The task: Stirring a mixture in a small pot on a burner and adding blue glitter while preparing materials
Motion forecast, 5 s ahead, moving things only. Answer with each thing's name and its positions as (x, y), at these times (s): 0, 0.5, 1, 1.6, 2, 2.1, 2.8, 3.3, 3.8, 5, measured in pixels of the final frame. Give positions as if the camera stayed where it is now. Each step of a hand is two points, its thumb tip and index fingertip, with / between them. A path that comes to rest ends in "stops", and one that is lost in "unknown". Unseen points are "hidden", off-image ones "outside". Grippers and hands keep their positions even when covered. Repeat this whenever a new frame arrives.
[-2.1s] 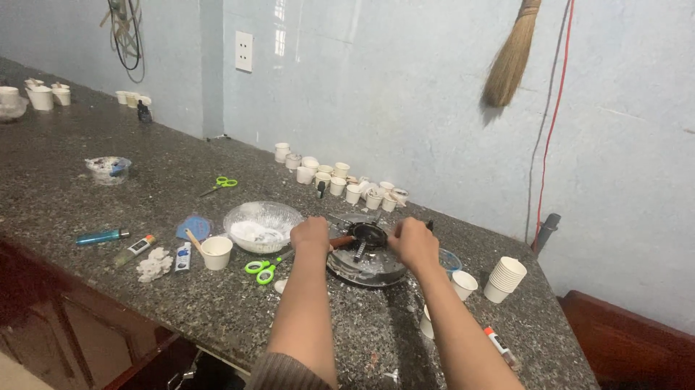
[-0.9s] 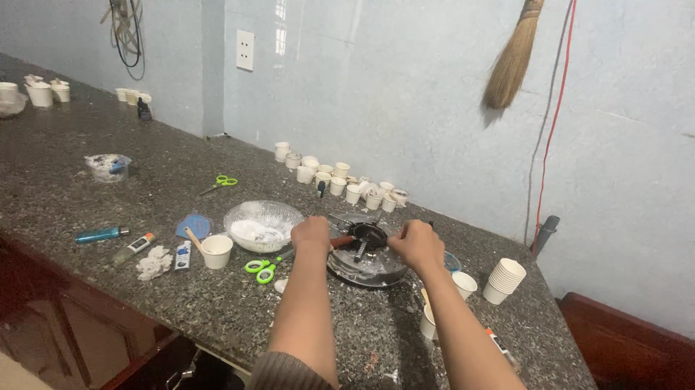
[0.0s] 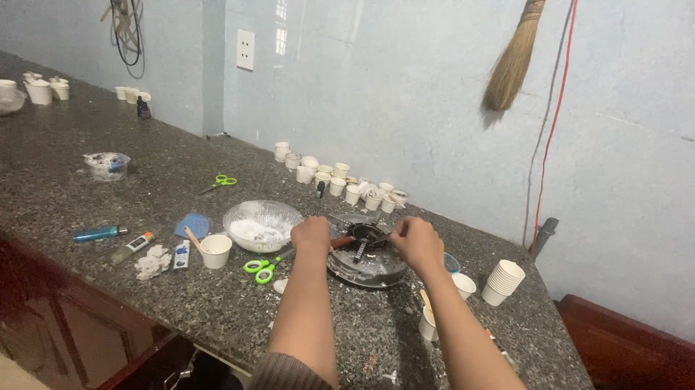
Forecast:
black dropper cap with pipette: (431, 225) (431, 225) (431, 225) (431, 225) (431, 225) (431, 225) (438, 221) (408, 203) (390, 212) (442, 226)
left hand: (326, 249)/(322, 237) (325, 248)/(322, 238) (327, 247)/(321, 238) (334, 255)/(322, 239) (333, 254)/(317, 248) (332, 251)/(319, 247) (326, 249)/(319, 245) (330, 253)/(319, 252) stops
right hand: (393, 237)/(397, 240) (393, 242)/(396, 250) (400, 238)/(403, 242) (439, 248)/(444, 256) (453, 242)/(454, 239) (450, 238)/(453, 229) (441, 230)/(441, 228) (417, 203)/(415, 200) (392, 212)/(392, 211) (444, 227)/(445, 226)

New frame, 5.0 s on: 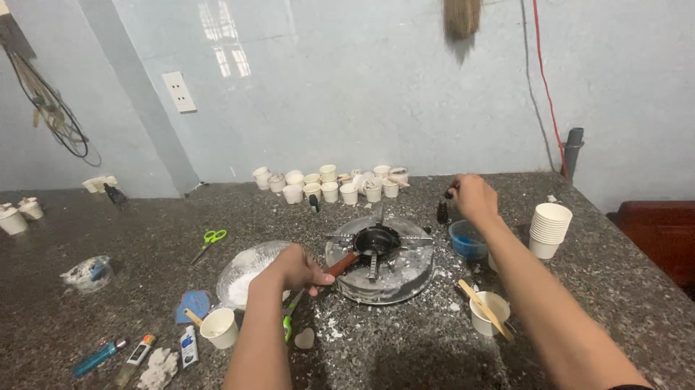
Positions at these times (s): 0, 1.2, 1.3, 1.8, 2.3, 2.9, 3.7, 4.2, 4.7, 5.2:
black dropper cap with pipette: (450, 193) (446, 227) (446, 228) (444, 190) (448, 189) (446, 193) (442, 198) stops
right hand: (453, 192)/(453, 189) (458, 222)/(455, 219) (458, 223)/(456, 219) (451, 200)/(450, 197) (451, 183)/(446, 181) (432, 198)/(425, 189) (406, 252)/(415, 253) (407, 257)/(415, 261) (402, 240)/(414, 245) (399, 237)/(403, 241)

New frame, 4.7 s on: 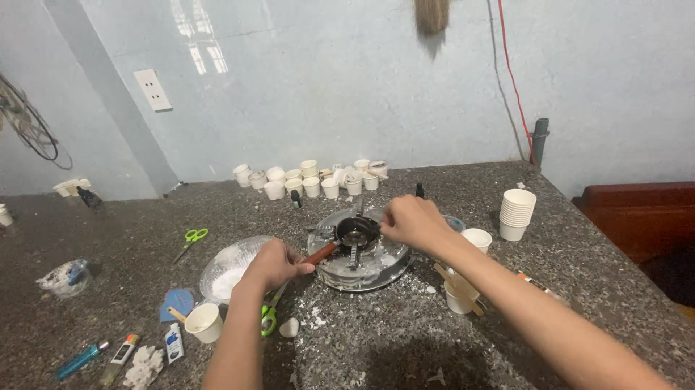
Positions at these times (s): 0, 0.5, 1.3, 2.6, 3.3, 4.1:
left hand: (310, 271)/(304, 268) (310, 269)/(307, 264) (318, 262)/(308, 266) (318, 262)/(301, 268) (317, 258)/(303, 258) (316, 238)/(304, 238)
right hand: (381, 229)/(393, 233) (377, 225)/(381, 229) (376, 233)/(383, 234) (501, 202)/(523, 194) (502, 205)/(514, 190) (499, 207)/(507, 192)

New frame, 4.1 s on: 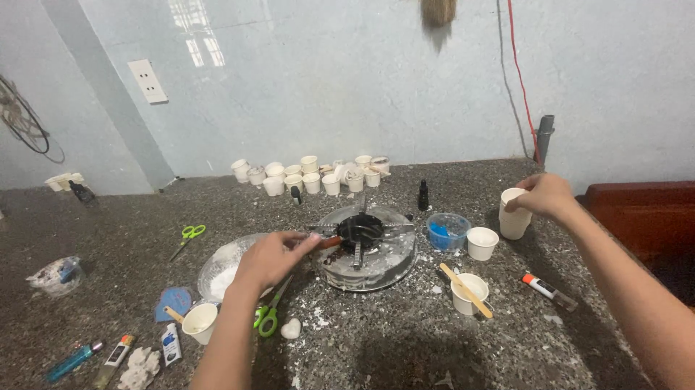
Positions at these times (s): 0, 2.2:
white paper cup: (517, 203) (428, 363)
left hand: (321, 238)/(307, 238) (420, 325)/(419, 293)

